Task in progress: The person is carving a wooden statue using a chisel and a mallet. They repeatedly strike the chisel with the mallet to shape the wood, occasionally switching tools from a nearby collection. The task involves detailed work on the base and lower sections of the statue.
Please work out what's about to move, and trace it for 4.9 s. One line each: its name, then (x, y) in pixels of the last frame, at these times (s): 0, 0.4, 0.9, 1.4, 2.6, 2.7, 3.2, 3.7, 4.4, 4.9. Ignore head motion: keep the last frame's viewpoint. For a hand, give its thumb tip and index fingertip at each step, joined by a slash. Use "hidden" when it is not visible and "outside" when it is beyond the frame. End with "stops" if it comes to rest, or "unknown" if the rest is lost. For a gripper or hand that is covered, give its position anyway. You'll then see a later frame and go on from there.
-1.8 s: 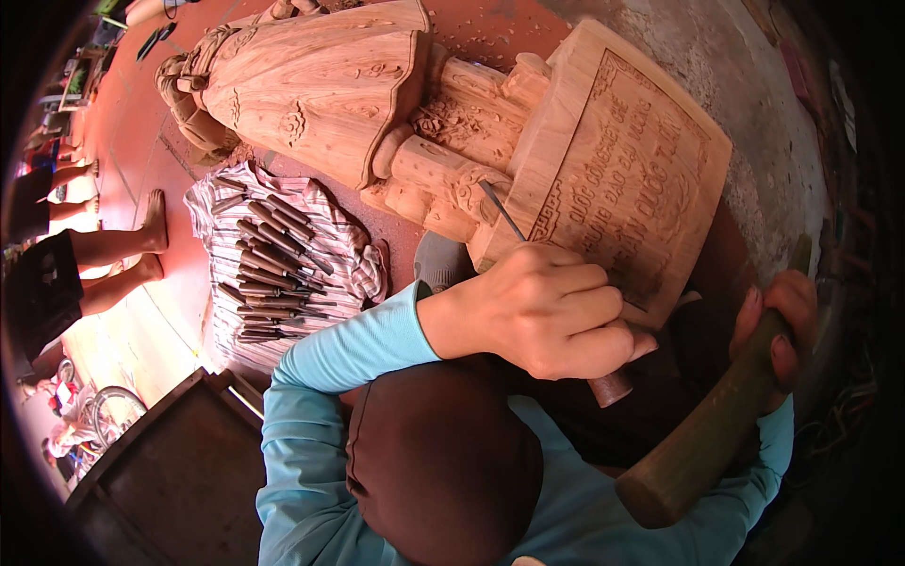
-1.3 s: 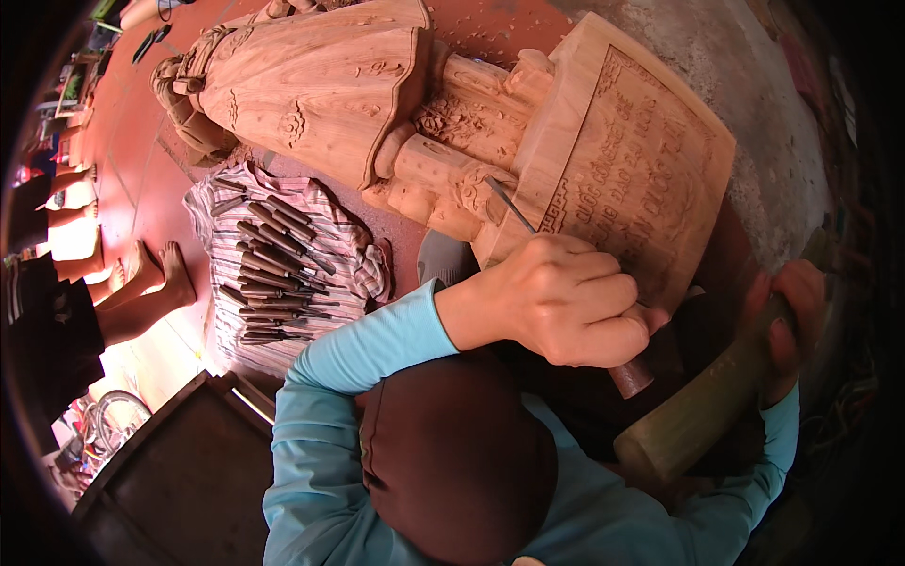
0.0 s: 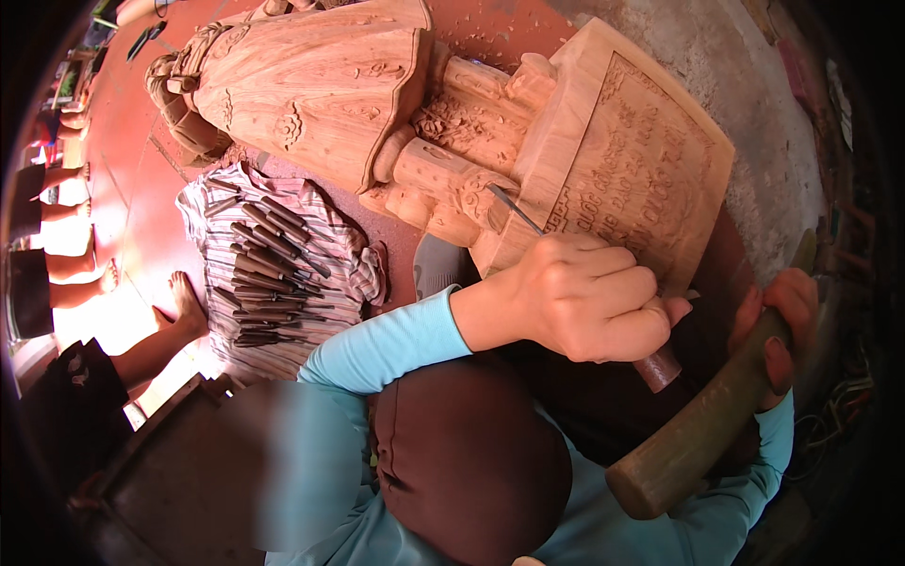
wood-handled carving chisel: (583, 280) (482, 272) (410, 224) (371, 167) (371, 145) (369, 148) (375, 145) (380, 131) (374, 157) (373, 110)
long green club mallet: (728, 399) (722, 388) (698, 331) (683, 182) stops
left hand: (661, 298)/(621, 315) (506, 269)/(481, 242) (456, 260)/(447, 192) (246, 125)/(280, 104) (260, 96)/(290, 97) (262, 99)/(289, 101) (244, 110)/(272, 68) (257, 82)/(286, 61) (251, 121)/(288, 125) (296, 58)/(325, 42)
right hand: (756, 289)/(764, 338) (752, 289)/(761, 326) (732, 265)/(737, 248) (671, 213)/(682, 162) (673, 207)/(687, 163) (674, 208)/(688, 162) (677, 213)/(686, 169) (674, 206)/(688, 164) (676, 211)/(684, 169) (671, 202)/(682, 161)

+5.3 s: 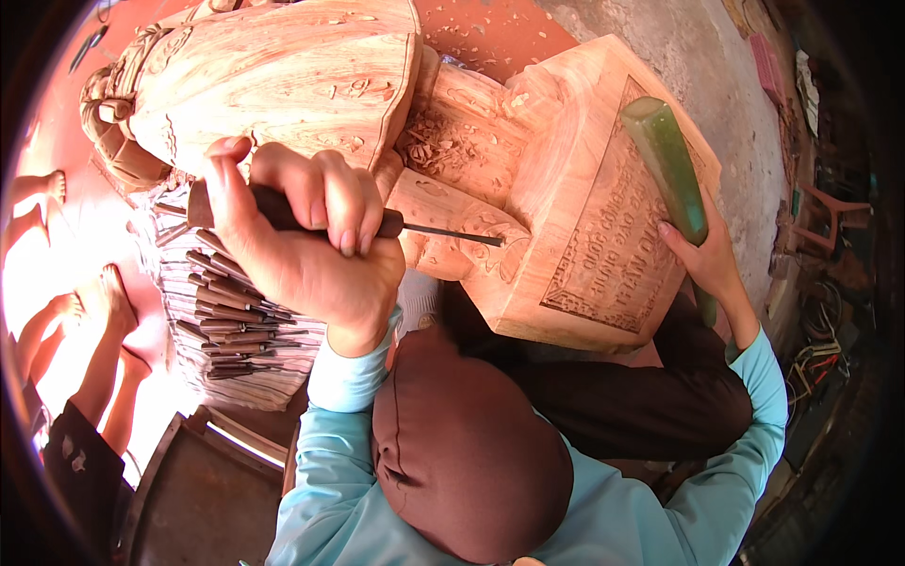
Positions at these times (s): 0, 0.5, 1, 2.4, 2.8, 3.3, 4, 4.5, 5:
wood-handled carving chisel: (361, 219) (362, 223) (329, 271) (518, 379) (514, 373) (517, 381) (509, 376) (515, 384) (572, 366)
long green club mallet: (683, 198) (680, 200) (676, 193) (681, 467) (676, 455) (676, 470) (675, 461) (679, 470) (687, 474)
left hand: (206, 172)/(240, 138) (196, 197)/(229, 172) (182, 395)/(192, 316) (570, 430)/(533, 431) (564, 427)/(526, 425) (566, 436)/(529, 437) (556, 433)/(522, 433) (559, 436)/(525, 437) (632, 379)/(598, 400)
right hand: (663, 224)/(674, 180) (662, 229)/(679, 184) (661, 221)/(676, 173) (721, 392)/(667, 468) (720, 392)/(654, 474) (717, 397)/(662, 482) (726, 398)/(650, 480) (725, 397)/(661, 488) (740, 382)/(708, 477)

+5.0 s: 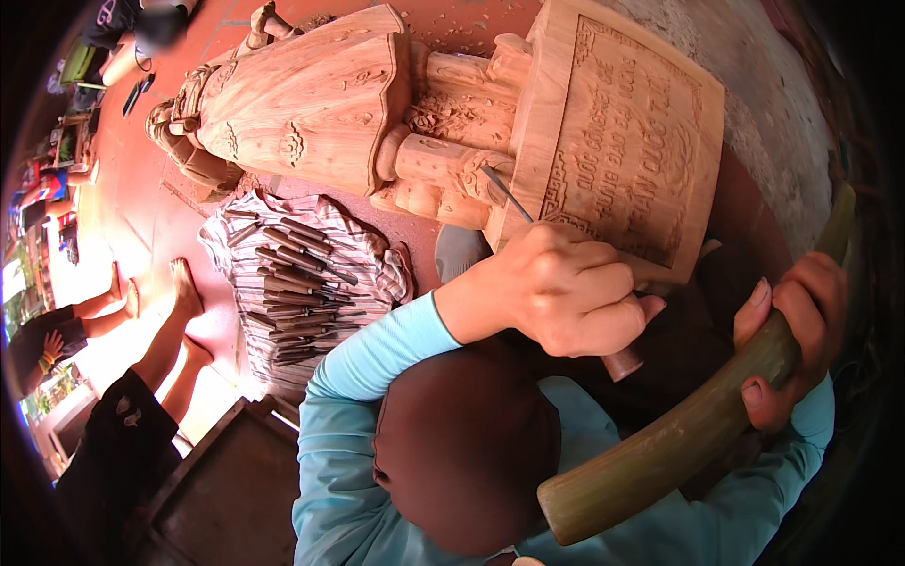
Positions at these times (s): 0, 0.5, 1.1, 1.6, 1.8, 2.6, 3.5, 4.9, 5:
wood-handled carving chisel: (560, 269) (592, 228) (591, 251) (598, 196) (595, 237) (342, 173) (419, 38) (583, 227) (580, 240)
long green club mallet: (721, 403) (750, 406) (758, 369) (769, 347) (777, 328) (738, 163) (686, 134) stops
left hand: (637, 286)/(596, 307) (672, 223)/(633, 251) (659, 242)/(629, 270) (688, 187)/(645, 211) (685, 240)/(640, 272) (205, 176)/(245, 125) outside (679, 285)/(687, 265) (664, 309)/(677, 291)
right hand: (775, 282)/(742, 390) (793, 297)/(790, 371) (793, 273)/(818, 303) (778, 250)/(813, 257) (776, 245)/(804, 234) (735, 197)/(739, 151) (683, 174)/(685, 125) (686, 172)/(687, 140) (686, 172)/(688, 140)

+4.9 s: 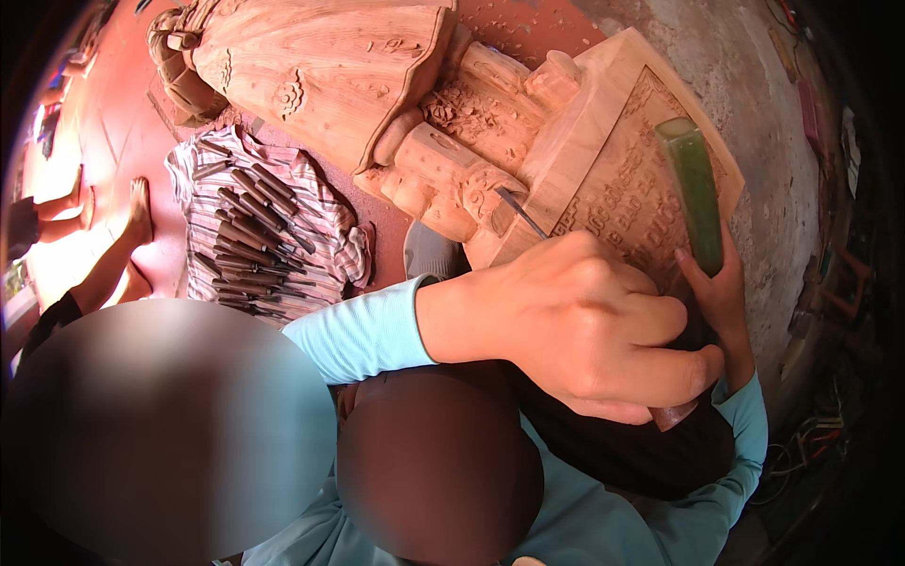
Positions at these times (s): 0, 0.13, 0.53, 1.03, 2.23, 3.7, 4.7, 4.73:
wood-handled carving chisel: (591, 294) (578, 300) (525, 313) (463, 249) (365, 165) (368, 170) (388, 257) (389, 258)
left hand: (665, 382)/(677, 364) (639, 391)/(655, 378) (579, 397)/(593, 408) (473, 252)/(464, 216) (331, 147)/(298, 135) (336, 154)/(289, 132) (370, 325)/(322, 271) (372, 330)/(330, 269)

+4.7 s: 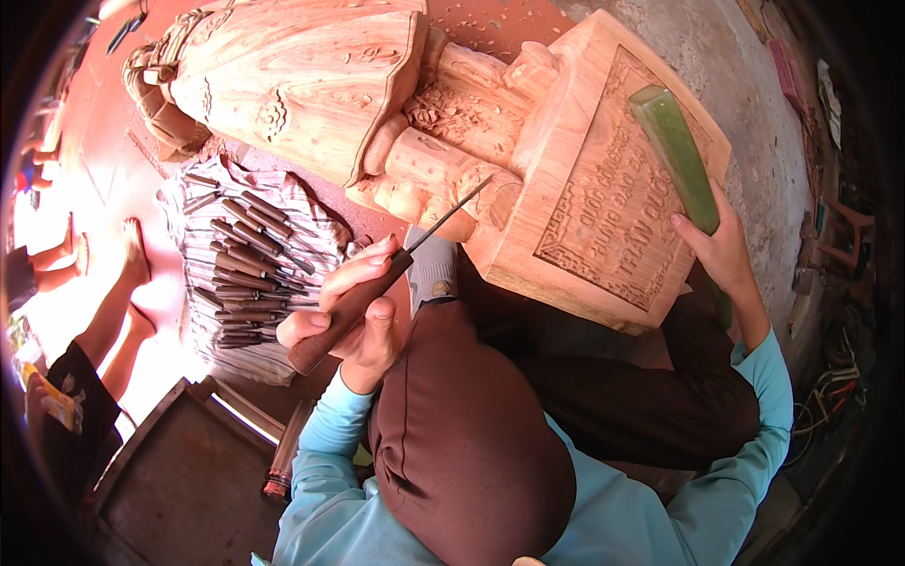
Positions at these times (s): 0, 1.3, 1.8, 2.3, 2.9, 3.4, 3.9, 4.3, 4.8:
wood-handled carving chisel: (393, 266) (361, 208) (353, 203) (348, 223) (465, 295) (364, 129) (363, 136) (354, 170) (331, 227)
left hand: (385, 341)/(335, 285) (326, 227)/(278, 206) (305, 217)/(256, 190) (301, 235)/(261, 208) (452, 303)/(459, 271) (258, 49)/(300, 13) (275, 50)/(310, 15) (247, 98)/(276, 47) (210, 187)/(234, 135)

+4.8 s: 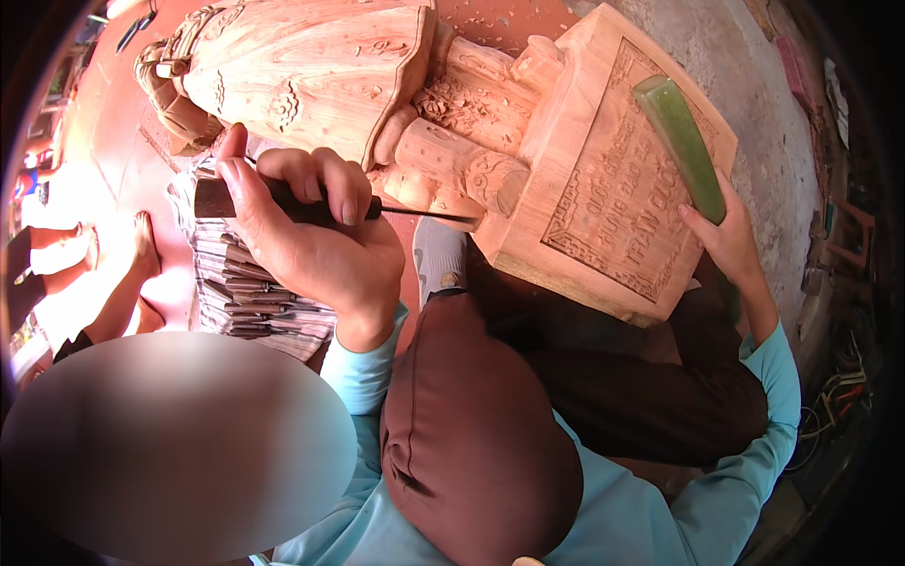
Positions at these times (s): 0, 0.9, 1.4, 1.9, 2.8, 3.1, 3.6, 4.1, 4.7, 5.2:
wood-handled carving chisel: (339, 207) (427, 303) (460, 315) (459, 318) (437, 318) (446, 321) (441, 314) (442, 315) (444, 317) (438, 311)
long green club mallet: (697, 173) (698, 183) (636, 430) (629, 507) (615, 523) (608, 513) (613, 485) (599, 517) (606, 506) (596, 502)
left hand: (223, 165)/(247, 118) (438, 350)/(382, 329) (483, 323)/(454, 366) (490, 316)/(447, 367) (464, 325)/(416, 365) (477, 318)/(431, 366) (471, 318)/(417, 363) (471, 320)/(420, 360) (475, 317)/(427, 357) (469, 309)/(423, 345)
right hand: (684, 208)/(693, 170) (681, 205)/(694, 159) (721, 361)/(678, 398) (568, 479)/(522, 498) (604, 496)/(507, 525) (551, 493)/(493, 517) (525, 463)/(495, 466) (522, 505)/(474, 517) (517, 484)/(498, 483) (515, 472)/(460, 482)

